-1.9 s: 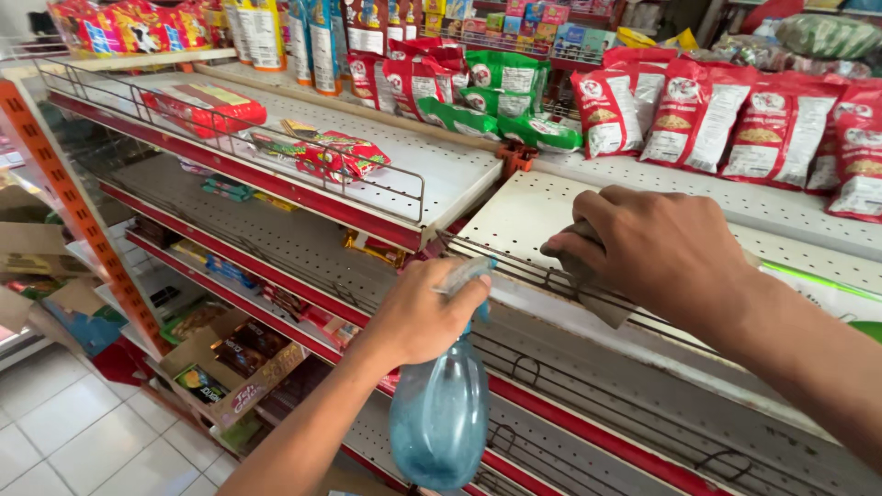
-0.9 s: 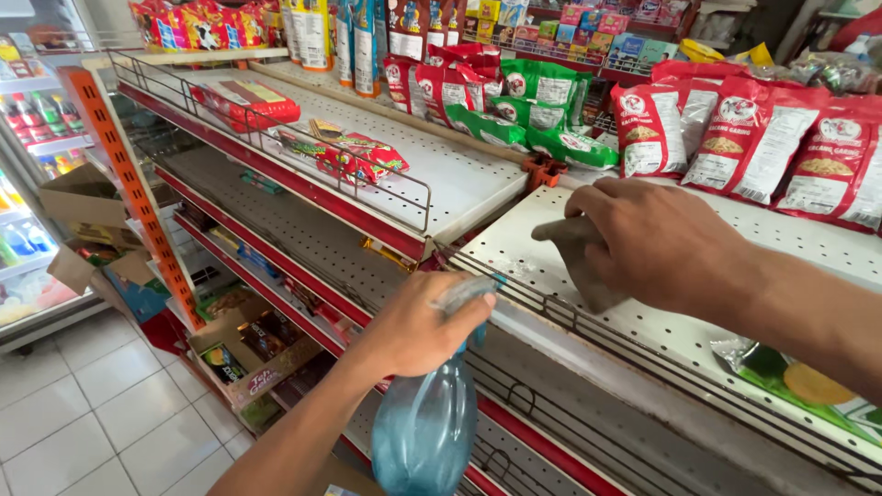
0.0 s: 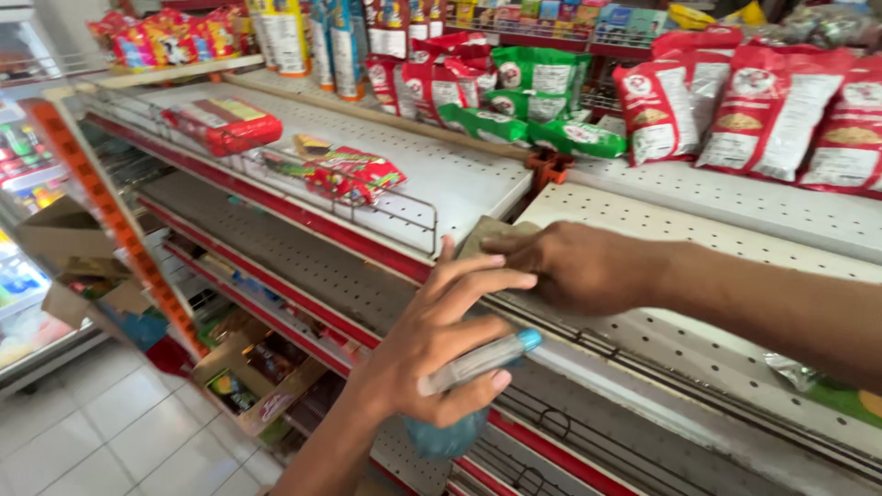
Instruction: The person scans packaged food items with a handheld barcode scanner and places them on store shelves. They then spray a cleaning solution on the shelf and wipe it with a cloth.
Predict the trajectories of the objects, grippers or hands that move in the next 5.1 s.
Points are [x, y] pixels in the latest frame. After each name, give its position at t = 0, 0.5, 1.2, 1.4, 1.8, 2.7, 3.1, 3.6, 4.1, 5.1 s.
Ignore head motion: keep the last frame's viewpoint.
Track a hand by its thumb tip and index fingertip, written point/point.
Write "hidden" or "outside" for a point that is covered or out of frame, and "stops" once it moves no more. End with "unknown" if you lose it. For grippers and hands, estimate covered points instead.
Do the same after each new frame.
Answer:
blue spray bottle: [452, 406] [452, 411] [465, 431] [466, 427] [471, 424] [477, 415] [477, 416] [531, 457] [537, 448] [680, 491]
brown cleaning cloth: [496, 244] [557, 229] [547, 220] [508, 245] [525, 246] [605, 246] [561, 297] [542, 240] [676, 294] [709, 288]
dark wire shelf guard rail: [696, 393] [696, 393] [734, 392] [736, 379] [736, 375] [714, 367] [717, 376] [751, 389] [760, 396] [737, 387]
left hand: [498, 381]/[503, 350] [494, 389]/[503, 352] [539, 415]/[558, 393] [534, 416]/[553, 393] [539, 411]/[555, 384] [536, 402]/[554, 372] [529, 403]/[550, 370] [614, 440]/[635, 412] [612, 439]/[625, 405] outside/[764, 460]
right hand: [537, 293]/[505, 291] [580, 256]/[568, 253] [572, 249]/[566, 245] [557, 298]/[500, 273] [583, 276]/[517, 267] [629, 244]/[581, 258] [612, 320]/[580, 332] [553, 281]/[512, 256] [740, 298]/[647, 304] [774, 282]/[712, 296]

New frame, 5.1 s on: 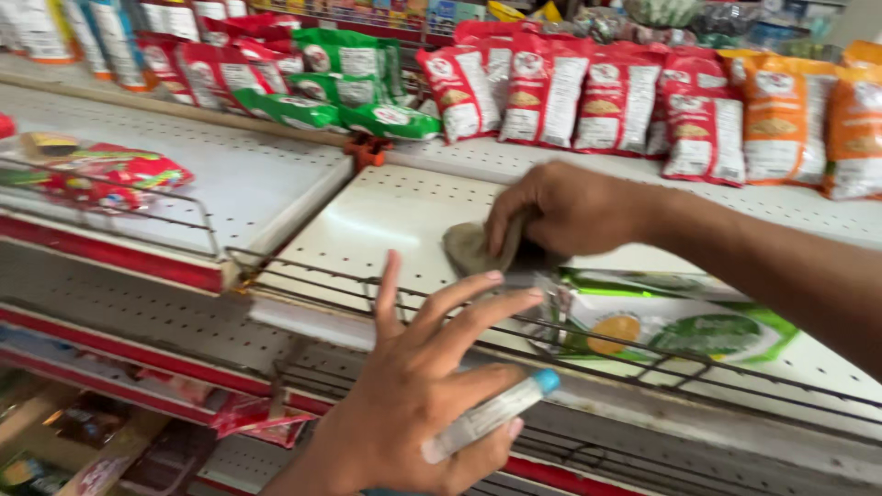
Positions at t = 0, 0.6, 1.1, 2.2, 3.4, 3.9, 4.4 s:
blue spray bottle: [462, 441] [504, 454] [416, 457] outside outside outside [583, 487]
brown cleaning cloth: [489, 248] [713, 298] [537, 265] [742, 276] [760, 307] [749, 310] [622, 289]
green and white Lemonia biscuit pack: [668, 320] [602, 287] [463, 273] [436, 247] stops
dark wire shelf guard rail: [517, 331] [521, 309] [579, 319] [806, 383] [806, 383] [806, 383] [741, 372]
left hand: [509, 433]/[524, 391] [549, 432]/[556, 401] [449, 405]/[455, 366] [621, 461]/[604, 413] [617, 386]/[570, 373] [613, 415]/[573, 406] [650, 450]/[651, 399]
right hand: [534, 233]/[492, 255] [640, 295]/[640, 257] [460, 257]/[479, 230] [699, 249]/[713, 225] [729, 291]/[742, 267] [729, 312]/[720, 270] [668, 325]/[618, 297]

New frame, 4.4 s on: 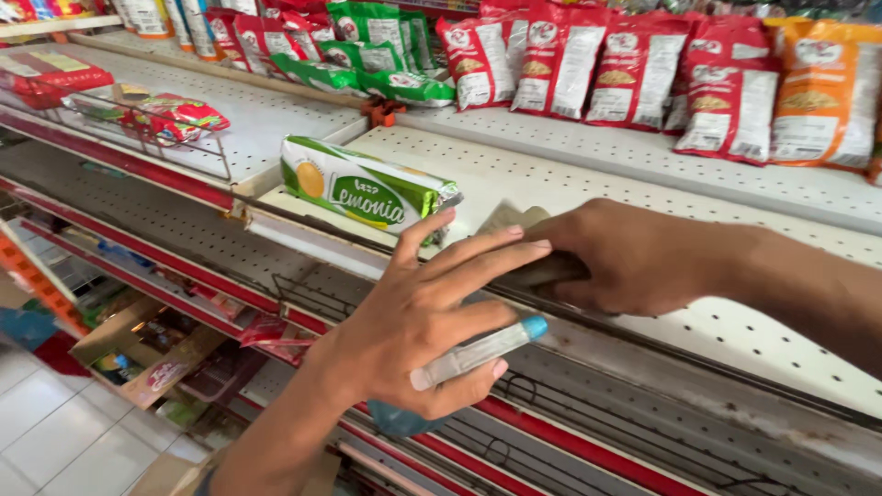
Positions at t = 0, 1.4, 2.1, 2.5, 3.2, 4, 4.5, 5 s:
blue spray bottle: [427, 393] [503, 426] [523, 447] [556, 450] [558, 449] [538, 438] [557, 424] [631, 460]
brown cleaning cloth: [526, 248] [536, 227] [617, 267] [675, 300] [545, 239] [625, 253] [777, 328] [620, 270]
dark wire shelf guard rail: [627, 335] [676, 352] [673, 350] [652, 352] [631, 347] [677, 332] [702, 335] [678, 341]
left hand: [491, 372]/[510, 335] [577, 413]/[584, 378] [609, 428]/[617, 385] [619, 453]/[630, 403] [622, 449]/[633, 405] [628, 423]/[641, 383] [624, 416]/[641, 377] [689, 451]/[707, 407]
right hand: [559, 282]/[527, 257] [585, 294]/[560, 280] [611, 252]/[569, 251] [753, 343]/[689, 342] [598, 273]/[567, 276] [633, 260]/[636, 265] [873, 376]/[778, 362] [647, 280]/[604, 274]

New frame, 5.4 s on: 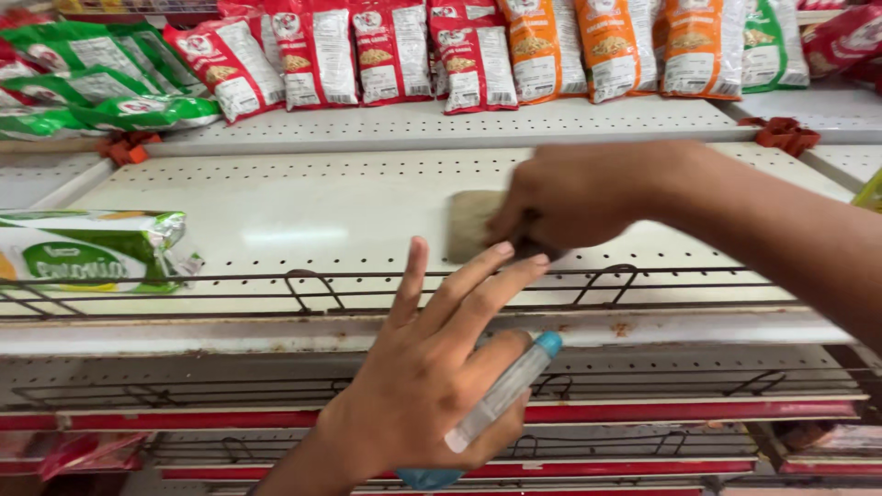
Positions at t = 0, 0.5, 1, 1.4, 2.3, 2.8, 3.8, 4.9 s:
blue spray bottle: [462, 434] [458, 448] [455, 443] [458, 447] [520, 436] [571, 426] [574, 445] [366, 466]
brown cleaning cloth: [485, 227] [524, 240] [590, 259] [508, 241] [635, 232] [609, 224] [694, 246] [330, 287]
dark wire shelf guard rail: [462, 289] [460, 295] [460, 298] [461, 291] [434, 288] [404, 289] [426, 302] [477, 312]
left hand: [524, 405]/[511, 360] [522, 414]/[532, 366] [513, 409]/[518, 369] [520, 404]/[525, 362] [573, 417]/[575, 369] [608, 403]/[613, 354] [626, 424]/[624, 377] [399, 425]/[398, 382]
right hand: [537, 239]/[493, 248] [537, 242]/[528, 247] [630, 279]/[584, 288] [525, 244]/[489, 252] [638, 214]/[631, 227] [659, 255]/[621, 251] [736, 255]/[705, 265] [362, 301]/[343, 313]

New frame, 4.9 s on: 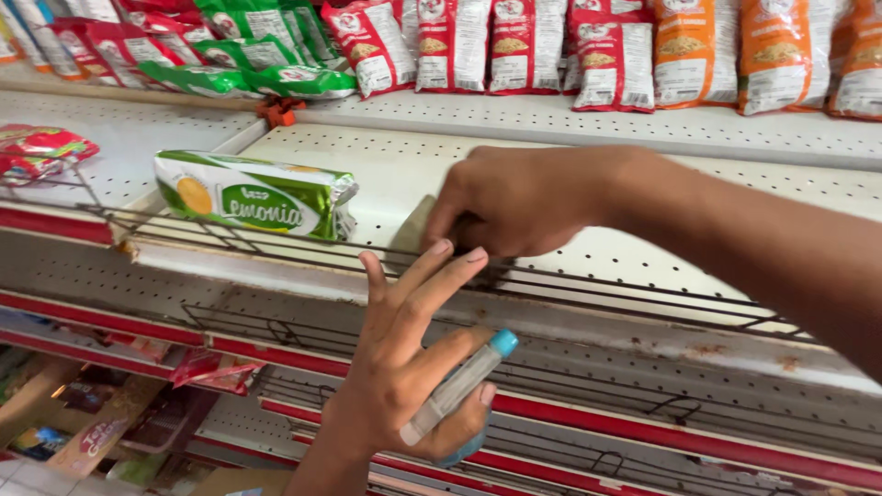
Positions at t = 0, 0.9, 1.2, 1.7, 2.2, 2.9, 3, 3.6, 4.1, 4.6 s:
blue spray bottle: [449, 411] [700, 445] [697, 443] [617, 424] [643, 424] [769, 485] [778, 488] [798, 475] [830, 486] [779, 454]
brown cleaning cloth: [438, 241] [822, 267] [878, 280] [760, 264] outside outside outside outside outside outside
dark wire shelf guard rail: [579, 289] [502, 264] [502, 261] [479, 257] [509, 244] [751, 278] [751, 282] [735, 299] [754, 276] [774, 275]
left hand: [485, 380]/[487, 343] [761, 429]/[760, 370] [765, 441]/[761, 388] [651, 419]/[674, 393] [701, 423]/[712, 381] [854, 478]/[837, 414] [851, 470]/[828, 410] [868, 467]/[855, 403] outside [846, 441]/[844, 379]
right hand: [467, 260]/[445, 268] outside/[843, 302] outside/[881, 301] [794, 261]/[742, 257] [843, 328]/[847, 288] outside outside outside outside outside

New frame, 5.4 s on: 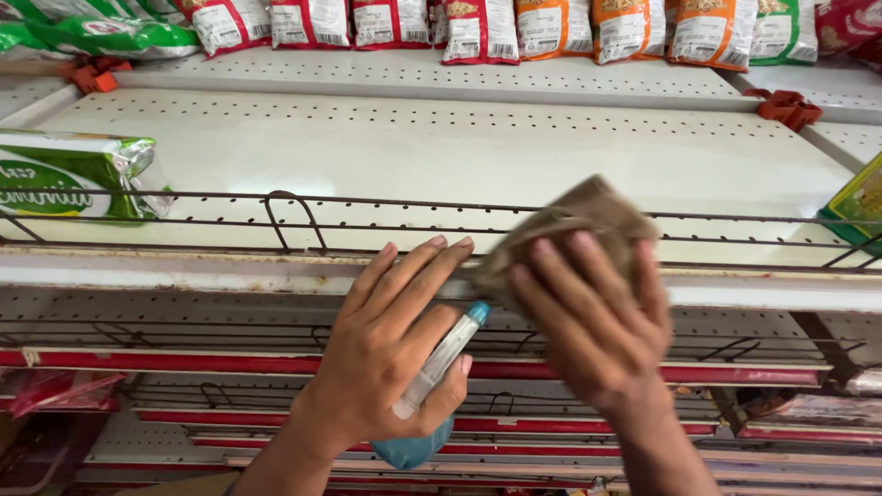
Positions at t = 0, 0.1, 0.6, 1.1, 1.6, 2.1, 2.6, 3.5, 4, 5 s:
blue spray bottle: [420, 411] [424, 410] [355, 420] [203, 440] [100, 440] [103, 421] [236, 411] [549, 399] [631, 396] [605, 418]
brown cleaning cloth: [572, 245] [628, 248] [450, 228] [221, 224] [21, 212] [57, 196] [264, 199] [666, 219] outside outside
dark wire shelf guard rail: [448, 225] [449, 227] [506, 226] [461, 236] [346, 214] [343, 217] [450, 214] [553, 198] [575, 208] [570, 222]
left hand: [461, 363]/[450, 328] [466, 364]/[457, 332] [379, 378]/[376, 331] [201, 394]/[192, 343] [70, 385]/[81, 348] [54, 369]/[81, 337] [238, 366]/[247, 329] [581, 388]/[590, 346] [664, 386]/[646, 342] [686, 321]/[643, 334]
right hand: [537, 289]/[519, 272] [603, 290]/[585, 268] [440, 293]/[392, 243] [219, 317]/[138, 257] [66, 317]/outside [85, 300]/outside [275, 301]/[176, 246] [646, 294]/[614, 246] [863, 315]/[864, 255] outside

